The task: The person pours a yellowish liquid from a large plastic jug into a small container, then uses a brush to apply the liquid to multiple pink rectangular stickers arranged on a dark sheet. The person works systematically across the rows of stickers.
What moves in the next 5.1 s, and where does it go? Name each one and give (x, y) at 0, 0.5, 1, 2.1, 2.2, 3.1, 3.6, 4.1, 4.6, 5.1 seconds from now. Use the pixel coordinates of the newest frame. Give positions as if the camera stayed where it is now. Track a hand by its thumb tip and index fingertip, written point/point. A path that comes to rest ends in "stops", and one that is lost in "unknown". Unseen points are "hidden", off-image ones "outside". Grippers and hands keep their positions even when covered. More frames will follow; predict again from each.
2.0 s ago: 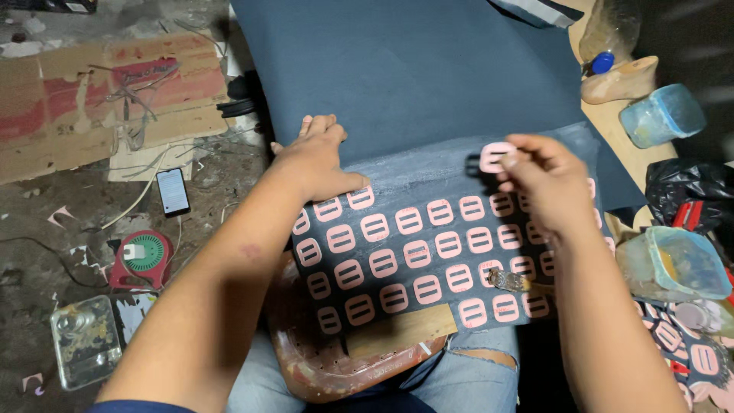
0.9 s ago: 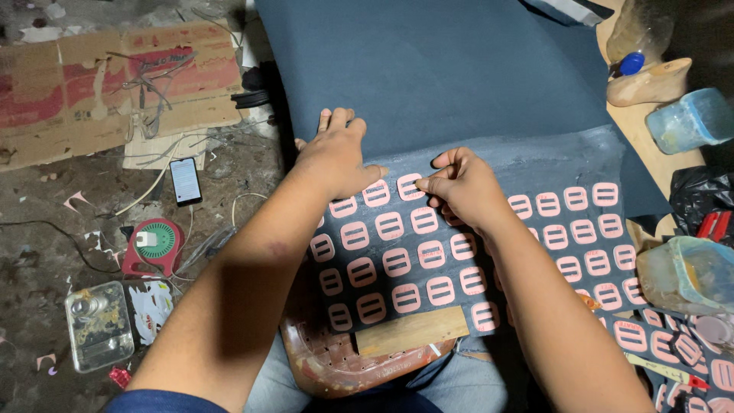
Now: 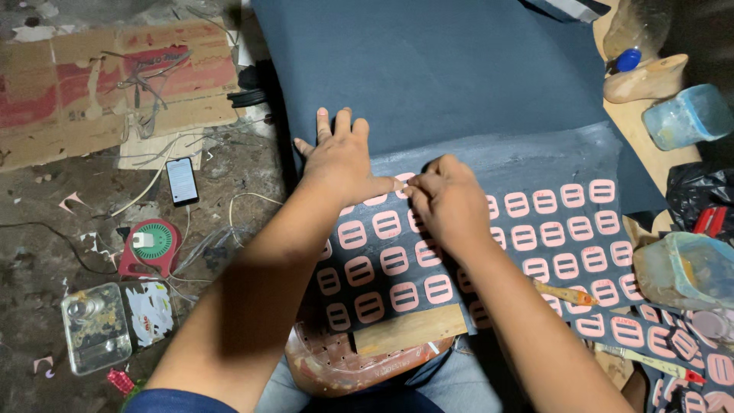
pink slotted buckle-shaped sticker: (405, 185) (407, 184) (441, 187) stops
large dark sheet with pink stickers: (443, 141) (443, 139) (450, 123) (472, 106) (472, 106) (472, 106) (472, 106) (474, 108) (465, 146) (465, 135)
thin wooden board: (408, 330) (408, 330) (408, 330) (408, 330) (408, 330) (408, 330) (408, 330) (477, 289) (463, 313) (461, 307)
small plastic tub of yellowish glue: (687, 271) (687, 271) (687, 271) (683, 187) (641, 179) (545, 177) stops
wide brush with orange wooden handle: (556, 293) (556, 293) (556, 293) (556, 293) (556, 293) (608, 256) (605, 261) (659, 257) (695, 320) (618, 368)
left hand: (397, 191)/(359, 130) (395, 190)/(354, 126) (401, 172)/(357, 110) (421, 240)/(401, 204) (408, 252)/(391, 215) (392, 303)/(380, 268) (401, 310)/(403, 291) (428, 309)/(423, 284) (388, 337)/(392, 327) (339, 232)/(317, 211)
right hand: (409, 186)/(413, 181) (583, 136)/(621, 130) (606, 99)/(622, 93) (637, 218)/(655, 207) (600, 208)/(617, 199) (583, 245)/(599, 237) (586, 253)/(602, 242) (585, 259)/(567, 261) (605, 273)/(622, 257) (555, 320)/(553, 302)

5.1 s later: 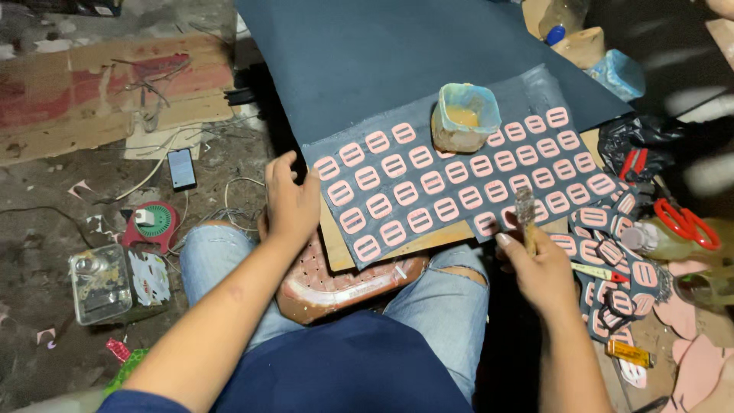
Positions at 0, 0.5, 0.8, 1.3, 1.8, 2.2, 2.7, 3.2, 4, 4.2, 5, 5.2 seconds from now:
thin wooden board: (427, 241) (414, 244) (409, 237) (401, 247) (392, 244) (388, 241) (388, 242) (387, 247) (395, 242) (400, 238) stops
wide brush with orange wooden handle: (528, 226) (469, 215) (459, 217) (451, 223) (436, 216) (421, 210) (464, 182) (442, 215) (493, 187) (490, 194) (388, 250) (361, 271)
left hand: (316, 162)/(297, 146) (302, 70)/(271, 42) (304, 42)/outside (315, 90)/(300, 53) (340, 217)/(310, 179) (361, 262)/(341, 203) (343, 237)/(310, 202) (348, 242)/(355, 228) (338, 247)/(344, 241) (330, 247)/(331, 230) (348, 284)/(343, 211) (340, 321)/(342, 228)
right hand: (504, 240)/(505, 230) (460, 232)/(467, 208) (456, 238)/(465, 210) (452, 240)/(459, 216) (441, 239)/(443, 222) (431, 223)/(449, 210) (460, 186)/(456, 182) (440, 218)/(433, 217) (504, 188)/(495, 182) (499, 194)/(491, 190) (366, 274)/(371, 273) (343, 299)/(354, 288)

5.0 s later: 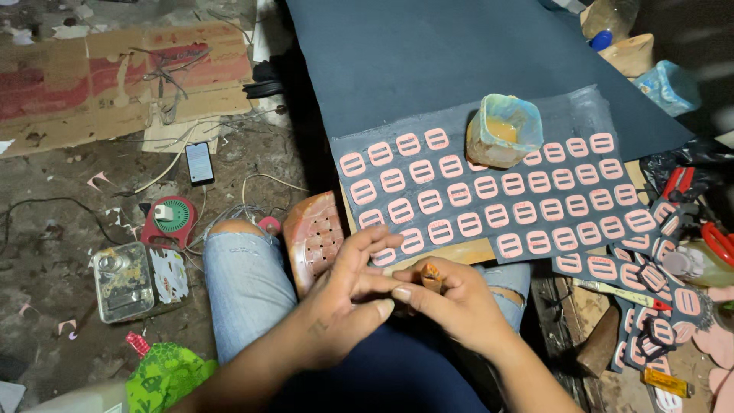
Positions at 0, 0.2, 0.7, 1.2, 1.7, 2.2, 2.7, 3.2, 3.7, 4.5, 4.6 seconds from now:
wide brush with orange wooden handle: (430, 276) (399, 295) (381, 297) (393, 274) (524, 212) (537, 112) (589, 129) (438, 235) (421, 212) (429, 222) (442, 246)
left hand: (386, 308)/(382, 231) (378, 348)/(384, 252) (267, 252)/(255, 227) (341, 292)/(346, 251) (350, 242)/(346, 223) (344, 257)/(351, 251) (369, 254)/(374, 254) (378, 257)/(383, 252) (378, 257)/(383, 255) (376, 264)/(383, 255) (377, 265)/(383, 255)
right hand: (401, 294)/(405, 293) (375, 319)/(387, 307) (374, 314)/(366, 296) (376, 292)/(370, 281) (491, 218)/(482, 204) (521, 119)/(536, 112) (571, 124)/(567, 132) (425, 235)/(431, 235) (409, 219)/(417, 214) (408, 229)/(426, 228) (422, 242)/(442, 252)

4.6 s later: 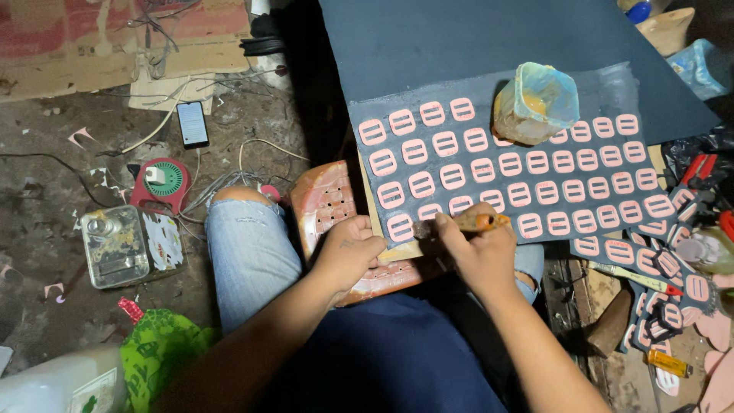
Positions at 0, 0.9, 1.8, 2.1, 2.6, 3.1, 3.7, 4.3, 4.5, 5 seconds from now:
wide brush with orange wooden handle: (461, 224) (410, 259) (528, 184) (583, 78) (568, 139) (439, 267) (425, 238) (437, 193) (435, 212) (449, 233)
left hand: (388, 240)/(394, 230) (377, 238)/(391, 230) (364, 222)/(386, 225) (378, 233)/(387, 230) (380, 235)/(389, 231) stops
right hand: (440, 219)/(459, 230) (411, 270)/(398, 247) (517, 193)/(514, 188) (562, 83)/(580, 75) (554, 148)/(550, 142) (427, 272)/(426, 255) (417, 257)/(418, 232) (427, 213)/(428, 206) (422, 229)/(419, 219) (440, 244)/(433, 230)

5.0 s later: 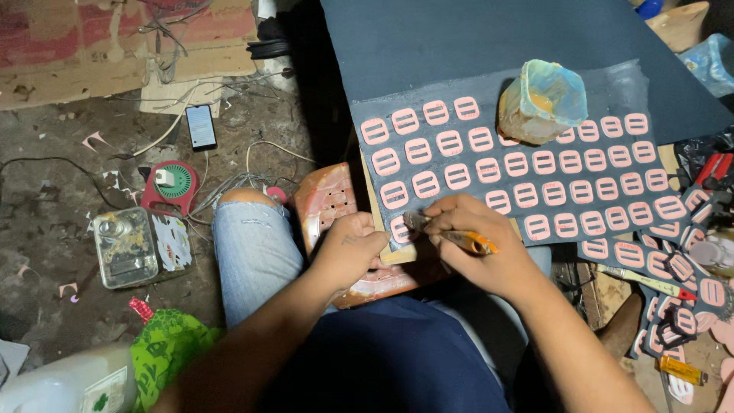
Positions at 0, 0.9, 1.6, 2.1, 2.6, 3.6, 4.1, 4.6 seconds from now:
wide brush with orange wooden handle: (451, 234) (459, 207) outside outside hidden hidden hidden hidden
narrow cream brush with red tip: (647, 282) (647, 282) (647, 282) (647, 282) (647, 282) (686, 262) (561, 210) (624, 121)
left hand: (389, 233)/(396, 230) (386, 234)/(395, 228) (356, 236)/(369, 231) (352, 235)/(364, 230) (354, 234)/(364, 230) (364, 238)/(375, 229) (373, 234)/(382, 226) (378, 235)/(385, 229)
right hand: (442, 245)/(435, 231) (453, 213)/(449, 211) outside outside (659, 349)/(671, 349) (695, 269)/(716, 269) (568, 220)/(579, 206) (601, 124)/(600, 113)

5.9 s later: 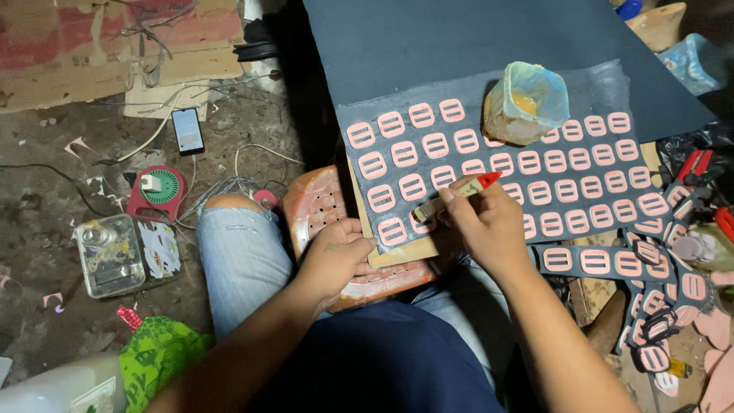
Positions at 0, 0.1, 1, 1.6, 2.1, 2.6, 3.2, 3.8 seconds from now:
narrow cream brush with red tip: (456, 195) (453, 205) (438, 179) (438, 184) (462, 192) (579, 119) (581, 128) (475, 244)
right hand: (447, 195)/(451, 193) (439, 211)/(443, 205) (427, 179)/(444, 179) (430, 189)/(435, 186) (453, 196)/(452, 195) (564, 122)/(575, 117) (569, 126)/(575, 133) (462, 235)/(477, 243)

